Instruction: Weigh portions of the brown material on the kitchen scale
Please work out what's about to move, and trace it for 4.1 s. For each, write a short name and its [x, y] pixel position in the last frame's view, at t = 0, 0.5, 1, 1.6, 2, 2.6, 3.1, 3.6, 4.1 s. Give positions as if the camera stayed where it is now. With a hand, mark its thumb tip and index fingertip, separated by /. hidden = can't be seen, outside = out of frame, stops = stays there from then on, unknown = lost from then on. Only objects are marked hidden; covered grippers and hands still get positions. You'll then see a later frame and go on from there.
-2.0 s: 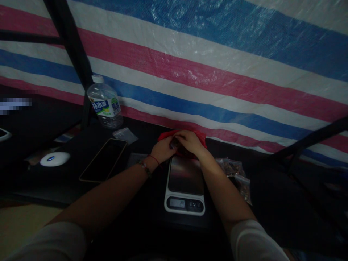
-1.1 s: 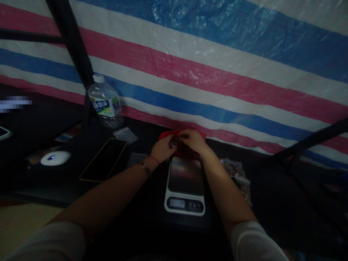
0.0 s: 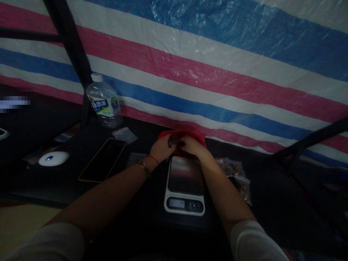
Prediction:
small clear zip bag of brown material: [172, 141] [173, 141] [173, 143] [173, 142] [173, 142] [173, 142] [173, 143] [176, 151] [173, 150]
left hand: [175, 145]/[175, 136] [176, 145]/[175, 137] [175, 146]/[175, 140] [175, 145]/[175, 139] [175, 145]/[176, 138] [175, 146]/[175, 137] [175, 146]/[176, 135] [179, 155]/[184, 140] [177, 153]/[180, 148]
right hand: [181, 147]/[177, 146] [182, 145]/[179, 146] [179, 138]/[175, 137] [180, 138]/[175, 137] [181, 135]/[177, 135] [180, 137]/[178, 137] [180, 142]/[177, 139] [182, 150]/[178, 149] [191, 144]/[185, 143]

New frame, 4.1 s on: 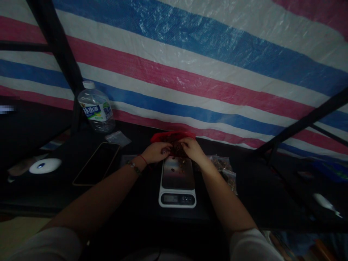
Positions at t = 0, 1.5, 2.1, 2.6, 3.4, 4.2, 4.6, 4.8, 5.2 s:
small clear zip bag of brown material: [166, 150] [166, 148] [163, 141] [159, 139] [162, 145] stops
left hand: [169, 153]/[173, 148] [167, 148]/[170, 146] [168, 144]/[166, 139] [165, 141]/[164, 134] [167, 148]/[166, 142] [167, 148]/[164, 145] [169, 146]/[169, 138] [169, 147]/[167, 141] [169, 147]/[166, 141]
right hand: [182, 144]/[176, 143] [178, 146]/[172, 145] [178, 154]/[174, 150] [173, 150]/[169, 151] [176, 142]/[172, 141] [191, 148]/[186, 149] [173, 150]/[169, 143] [173, 149]/[169, 146] [176, 149]/[171, 147]

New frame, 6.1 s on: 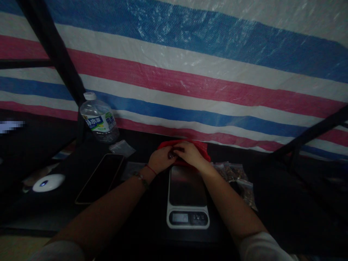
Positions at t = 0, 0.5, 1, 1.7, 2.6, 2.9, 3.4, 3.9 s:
right hand: [176, 150]/[172, 149] [176, 159]/[171, 155] unknown

